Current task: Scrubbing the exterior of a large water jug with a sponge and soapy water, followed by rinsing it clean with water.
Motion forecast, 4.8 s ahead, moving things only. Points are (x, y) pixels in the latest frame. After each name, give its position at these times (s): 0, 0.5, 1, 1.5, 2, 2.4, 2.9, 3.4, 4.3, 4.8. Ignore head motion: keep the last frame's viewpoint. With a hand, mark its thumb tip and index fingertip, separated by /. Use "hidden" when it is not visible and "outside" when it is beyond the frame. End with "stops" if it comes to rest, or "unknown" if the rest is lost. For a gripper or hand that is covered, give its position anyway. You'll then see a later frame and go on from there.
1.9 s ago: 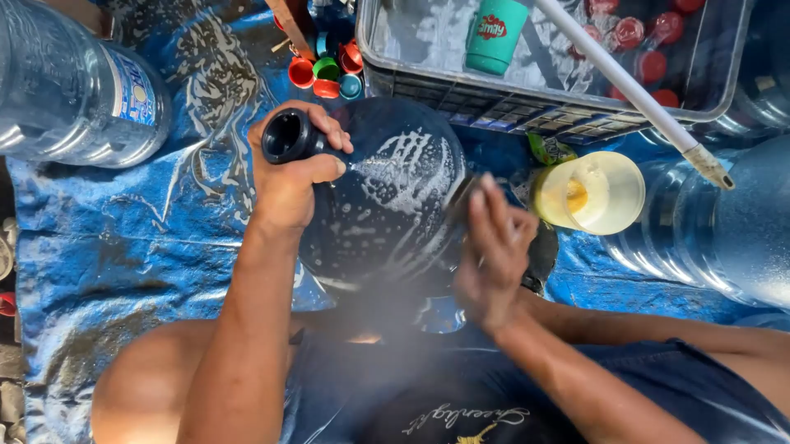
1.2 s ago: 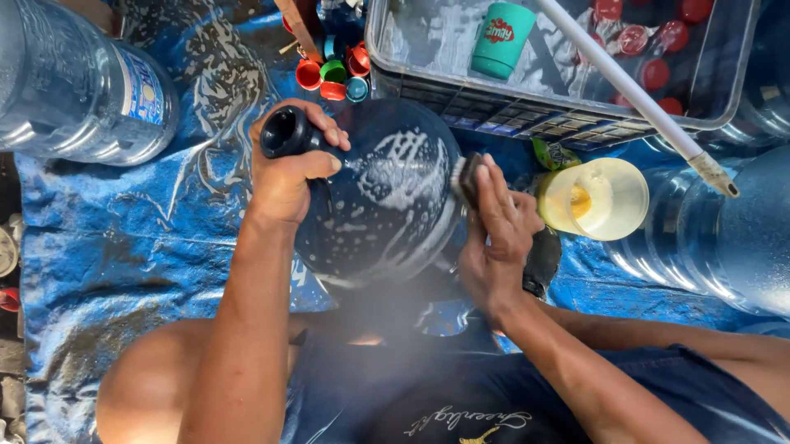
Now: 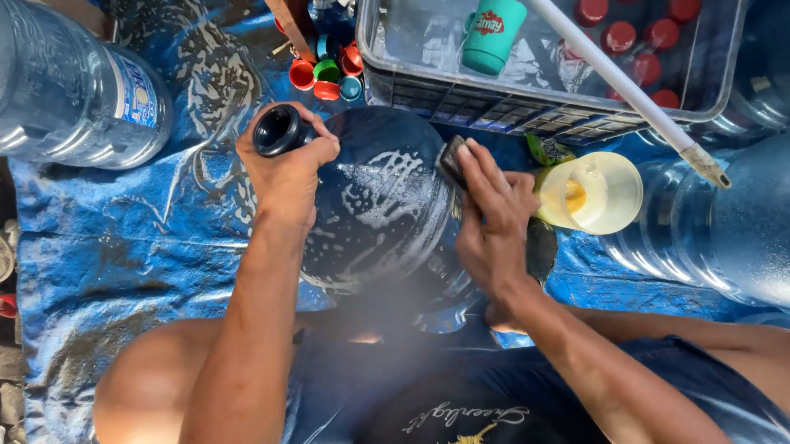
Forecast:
large soapy blue water jug: (377, 203) (367, 198) (379, 211) (385, 217) (385, 220) (394, 222) (388, 211) (377, 215) stops
dark scrubbing sponge: (453, 163) (419, 231) (371, 260) (414, 155) (406, 181) (419, 171) (458, 184) (447, 238) (454, 198) (446, 195)
left hand: (335, 144)/(315, 121) (313, 135)/(290, 119) (348, 166)/(326, 138) (372, 168)/(356, 147) (389, 162)/(370, 161) (402, 173)/(380, 167) (355, 134)/(309, 114) (341, 149)/(321, 131) (351, 164)/(327, 138) (348, 166)/(324, 139)
right hand: (470, 194)/(458, 156) (432, 243)/(421, 223) (404, 290)/(382, 251) (439, 191)/(400, 157) (430, 204)/(398, 167) (437, 192)/(415, 158) (473, 227)/(460, 188) (468, 258)/(446, 227) (466, 237)/(451, 209) (462, 233)/(452, 197)

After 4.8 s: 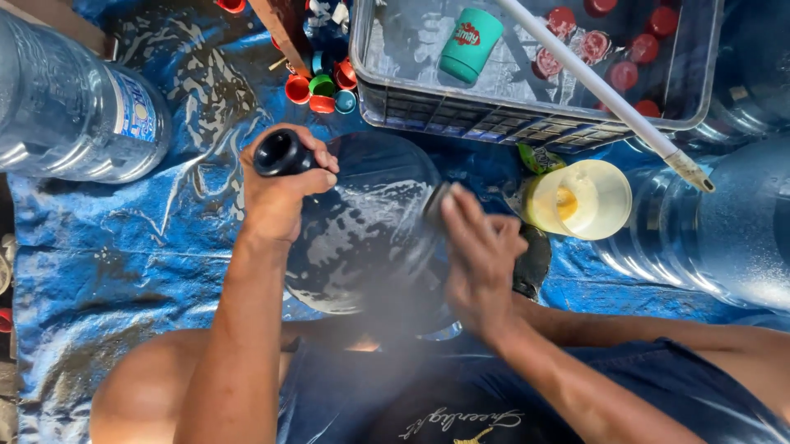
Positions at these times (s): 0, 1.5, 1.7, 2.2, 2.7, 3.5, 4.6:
large soapy blue water jug: (368, 224) (369, 233) (369, 235) (368, 242) (384, 241) (387, 220) (365, 215)
dark scrubbing sponge: (438, 205) (441, 208) (393, 230) (395, 194) (413, 229) (580, 188) (433, 205)
left hand: (343, 178)/(320, 153) (355, 206)/(330, 175) (367, 211)/(343, 183) (361, 219)/(352, 191) (371, 226)/(358, 197) (358, 143)/(321, 137) (329, 164)/(308, 138)
right hand: (455, 242)/(444, 207) (466, 250)/(438, 214) (433, 265)/(387, 230) (418, 233)/(390, 192) (433, 270)/(413, 221) (576, 189)/(582, 183) (448, 245)/(442, 218)

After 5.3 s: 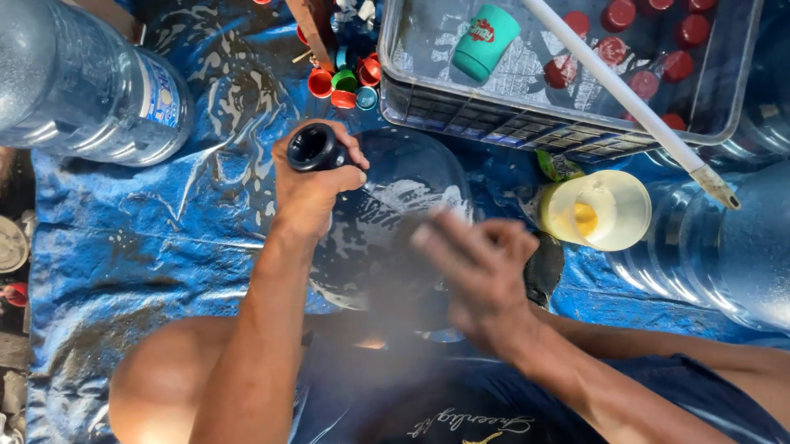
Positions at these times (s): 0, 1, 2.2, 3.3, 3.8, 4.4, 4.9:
dark scrubbing sponge: (417, 237) (459, 210) (402, 247) (456, 243) (411, 293) (467, 197) (453, 207)
left hand: (367, 174)/(351, 146) (363, 185)/(347, 150) (381, 210)/(369, 176) (357, 162)/(331, 144) (343, 158)/(321, 137) (357, 181)/(328, 146) (345, 169)/(321, 140)
right hand: (467, 261)/(426, 230) (470, 261)/(459, 222) (454, 275)/(401, 235) (465, 279)/(461, 245) (463, 257)/(457, 231) (481, 254)/(464, 219) (480, 255)/(457, 217)

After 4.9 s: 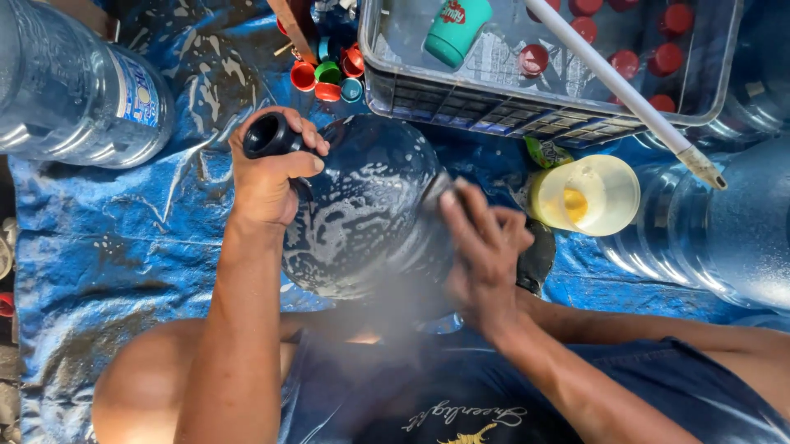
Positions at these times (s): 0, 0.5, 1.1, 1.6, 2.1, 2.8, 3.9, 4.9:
large soapy blue water jug: (364, 210) (363, 210) (373, 221) (371, 215) (373, 226) (374, 216) (366, 212) (382, 224)
dark scrubbing sponge: (438, 196) (403, 266) (453, 171) (399, 268) (407, 168) (455, 201) (417, 246) (404, 184)
left hand: (326, 161)/(299, 132) (312, 163)/(282, 132) (336, 200)/(317, 161) (333, 192)/(321, 160) (351, 207)/(339, 176) (327, 149)/(304, 131) (330, 162)/(309, 135) (376, 185)/(362, 153)
right hand: (467, 244)/(442, 206) (416, 289)/(399, 261) (477, 216)/(459, 177) (469, 285)/(420, 252) (425, 219)/(401, 173) (470, 253)/(453, 218) (475, 273)/(428, 235) (449, 232)/(400, 185)

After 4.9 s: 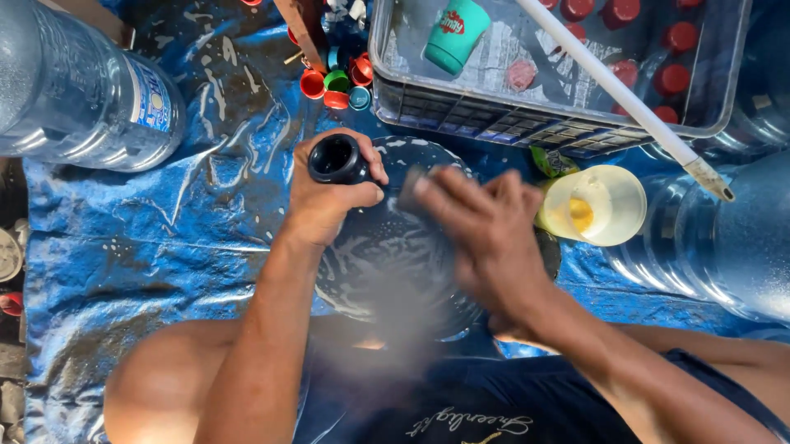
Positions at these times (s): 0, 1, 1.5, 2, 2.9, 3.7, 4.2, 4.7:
large soapy blue water jug: (391, 231) (383, 219) (384, 219) (379, 214) (383, 214) (377, 216) (371, 213) (385, 227)
dark scrubbing sponge: (415, 191) (476, 207) (458, 197) (456, 182) (371, 235) (433, 250) (420, 260) (419, 208)
left hand: (386, 192)/(373, 160) (353, 186)/(333, 150) (362, 170)/(337, 137) (343, 164)/(311, 134) (355, 175)/(336, 148) (341, 174)/(317, 144) (330, 173)/(301, 144) (361, 192)/(344, 164)
right hand: (458, 239)/(411, 192) (475, 252)/(479, 218) (473, 246)/(464, 210) (481, 224)/(459, 186) (398, 254)/(370, 224) (458, 273)/(435, 245) (426, 296)/(423, 274) (445, 248)/(420, 218)

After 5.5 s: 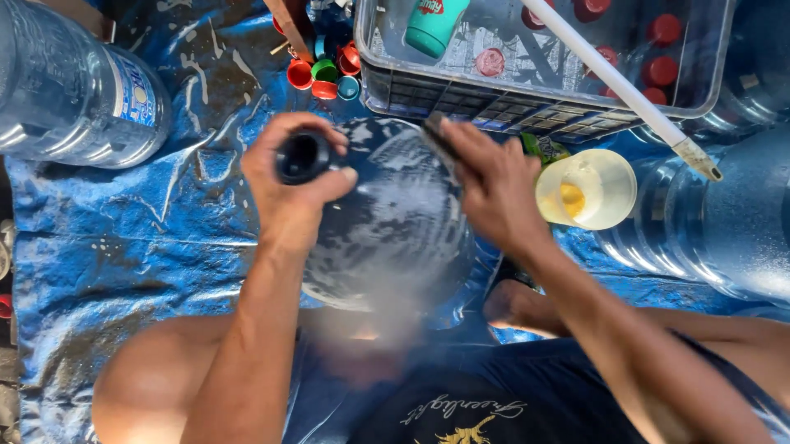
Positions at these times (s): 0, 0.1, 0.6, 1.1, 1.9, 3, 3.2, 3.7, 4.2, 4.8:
large soapy blue water jug: (383, 216) (366, 208) (363, 212) (366, 222) (375, 210) (395, 188) (397, 190) (391, 201) (380, 204) (384, 198)
dark scrubbing sponge: (441, 139) (428, 180) (415, 266) (427, 233) (541, 151) (488, 205) (490, 178) (477, 188) (468, 185) (474, 187)
left hand: (349, 165)/(328, 136) (317, 137)/(283, 118) (316, 151)/(286, 135) (331, 180)/(312, 156) (328, 173)/(304, 145) (333, 155)/(301, 142) (339, 161)/(305, 145) (340, 161)/(308, 134) (326, 155)/(290, 149) (332, 174)/(293, 154)
right hand: (456, 173)/(436, 128) (456, 222)/(434, 182) (428, 296)/(421, 261) (469, 264)/(439, 227) (559, 181)/(539, 151) (479, 233)/(499, 193) (480, 207)/(499, 166) (478, 219)/(490, 174) (471, 213)/(479, 169) (469, 216)/(479, 171)

